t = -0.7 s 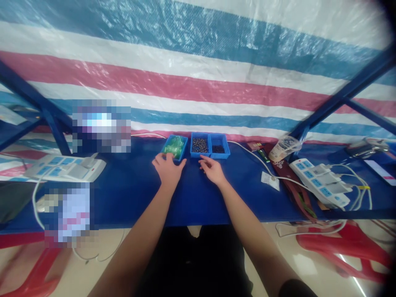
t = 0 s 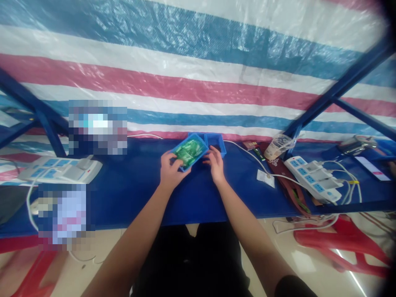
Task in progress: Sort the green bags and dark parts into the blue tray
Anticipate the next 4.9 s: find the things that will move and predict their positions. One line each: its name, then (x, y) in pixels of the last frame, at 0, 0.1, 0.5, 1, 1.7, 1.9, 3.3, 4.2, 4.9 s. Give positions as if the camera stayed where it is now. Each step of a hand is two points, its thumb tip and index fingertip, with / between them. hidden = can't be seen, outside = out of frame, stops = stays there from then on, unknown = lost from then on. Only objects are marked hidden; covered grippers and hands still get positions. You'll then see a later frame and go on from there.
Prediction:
blue plastic tray: (190, 152) (195, 153) (198, 158) (202, 165) (198, 160) (199, 160) (201, 162) (194, 155) (163, 146)
bunch of small green bags: (189, 152) (194, 153) (198, 161) (200, 168) (194, 166) (194, 168) (200, 177) stops
left hand: (188, 167)/(181, 166) (191, 169)/(184, 168) (192, 170)/(187, 163) (199, 181)/(196, 159) (196, 173)/(184, 149) (195, 172)/(185, 150) (196, 189)/(191, 156) (185, 167)/(180, 152) (158, 151)/(152, 151)
right hand: (210, 154)/(210, 146) (210, 154)/(212, 147) (206, 159)/(215, 155) (210, 160)/(211, 160) (205, 163)/(210, 163) (205, 164)/(211, 163) (206, 167)/(213, 157) (225, 153)/(219, 158) (205, 165)/(204, 162)

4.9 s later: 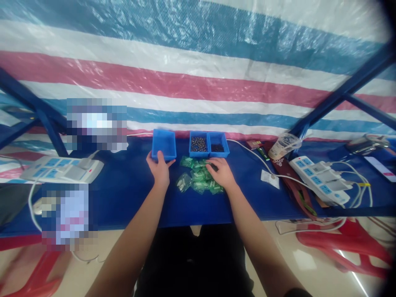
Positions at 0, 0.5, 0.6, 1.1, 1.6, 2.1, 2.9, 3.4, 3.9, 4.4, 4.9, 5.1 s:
blue plastic tray: (218, 144) (218, 144) (218, 144) (218, 144) (218, 144) (218, 144) (191, 154) (188, 160) (191, 154) (191, 151) (226, 145) (220, 146)
bunch of small black parts: (217, 148) (217, 148) (217, 148) (217, 148) (217, 148) (217, 148) (193, 160) (193, 176) stops
left hand: (159, 151)/(153, 151) (164, 151)/(156, 150) (164, 152)/(155, 151) (178, 155)/(180, 148) (187, 156)/(186, 144) (190, 157)/(194, 153) (178, 157)/(193, 150) (186, 163)/(182, 149) (189, 165)/(186, 151) (177, 151)/(184, 147) (195, 149)/(193, 145) (195, 145)/(189, 145)
right hand: (208, 166)/(206, 163) (187, 175)/(185, 162) (187, 175)/(185, 163) (219, 158)/(215, 158) (225, 156)/(223, 152) (219, 157)/(222, 153) (204, 170)/(206, 161) (208, 162)/(206, 158) (210, 161)/(205, 160) (212, 159)/(209, 156) (234, 146)/(235, 147) (230, 147)/(230, 148)

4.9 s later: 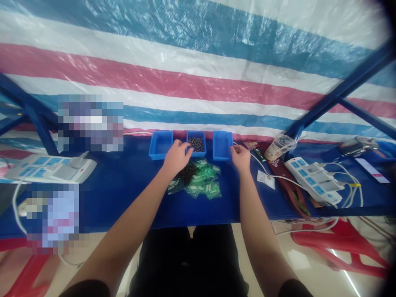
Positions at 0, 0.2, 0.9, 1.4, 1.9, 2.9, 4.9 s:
blue plastic tray: (196, 144) (195, 143) (187, 143) (180, 158) (184, 161) (188, 158) (195, 138)
blue plastic tray: (223, 146) (217, 147) (214, 150) stops
bunch of dark metallic parts: (196, 144) (195, 143) (184, 146) (183, 164) (183, 169) (186, 168) (192, 175)
left hand: (192, 149)/(189, 145) (191, 146)/(186, 145) (174, 153)/(175, 144) (172, 171)/(176, 158) (173, 167)/(172, 155) (177, 170)/(173, 159) (197, 165)/(195, 153)
right hand: (231, 147)/(231, 148) (226, 148)/(227, 149) (224, 151)/(221, 145) (200, 154)/(199, 144) (204, 159)/(204, 156) (207, 160)/(210, 160) (207, 131)/(208, 132)

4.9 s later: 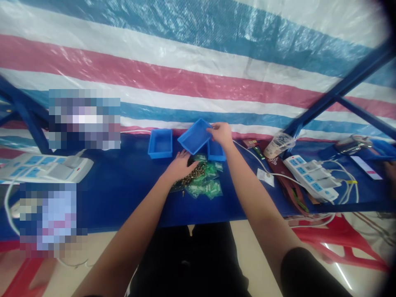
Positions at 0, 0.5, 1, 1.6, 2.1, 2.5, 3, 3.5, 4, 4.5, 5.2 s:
blue plastic tray: (160, 144) (160, 144) (160, 144) (166, 143) (173, 141) stops
blue plastic tray: (196, 136) (193, 139) (195, 144) stops
bunch of small green bags: (202, 181) (202, 181) (204, 185) (200, 184) (200, 184) (200, 184) (198, 178) (196, 175) (194, 172) (193, 175) (197, 176)
bunch of dark metallic parts: (192, 174) (195, 171) (195, 176) (189, 182) (189, 182) (189, 182) (193, 176) (191, 172) (189, 172) (182, 181) (200, 172)
left hand: (198, 163)/(195, 151) (201, 168)/(200, 159) (200, 175)/(198, 168) (167, 151)/(156, 143) (174, 150)/(163, 141) (176, 181)/(166, 158) (192, 190)/(192, 169) (186, 179)/(193, 165) (186, 175)/(192, 167) (192, 162)/(192, 163) (205, 160)/(201, 164)
right hand: (208, 129)/(209, 131) (202, 131)/(203, 132) (200, 133)/(200, 130) (217, 149)/(223, 141) (220, 145)/(221, 138) (219, 167)/(228, 148) (196, 196)/(200, 168) (197, 187)/(199, 167) (193, 179)/(194, 164) (188, 185)/(199, 161) (198, 174)/(205, 161)

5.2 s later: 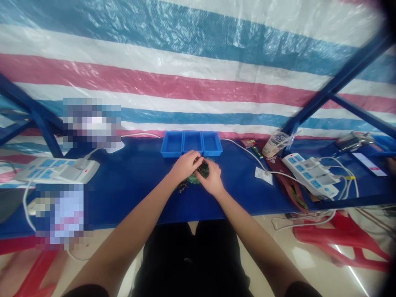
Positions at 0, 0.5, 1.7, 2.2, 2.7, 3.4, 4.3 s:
bunch of dark metallic parts: (198, 171) (192, 166) stops
small translucent green bag: hidden hidden hidden (206, 158) (194, 150) (193, 153) (193, 154)
left hand: (202, 159)/(199, 162) (187, 180)/(188, 174) (183, 173)/(189, 167) (183, 151)/(187, 150) (190, 153)/(189, 150) (188, 154)/(187, 154) (188, 156)/(188, 155)
right hand: (197, 173)/(203, 160) (194, 178)/(201, 170) (201, 169)/(201, 169) (204, 155)/(201, 152) (199, 151)/(201, 147) (198, 152)/(198, 152) (198, 152)/(198, 155)

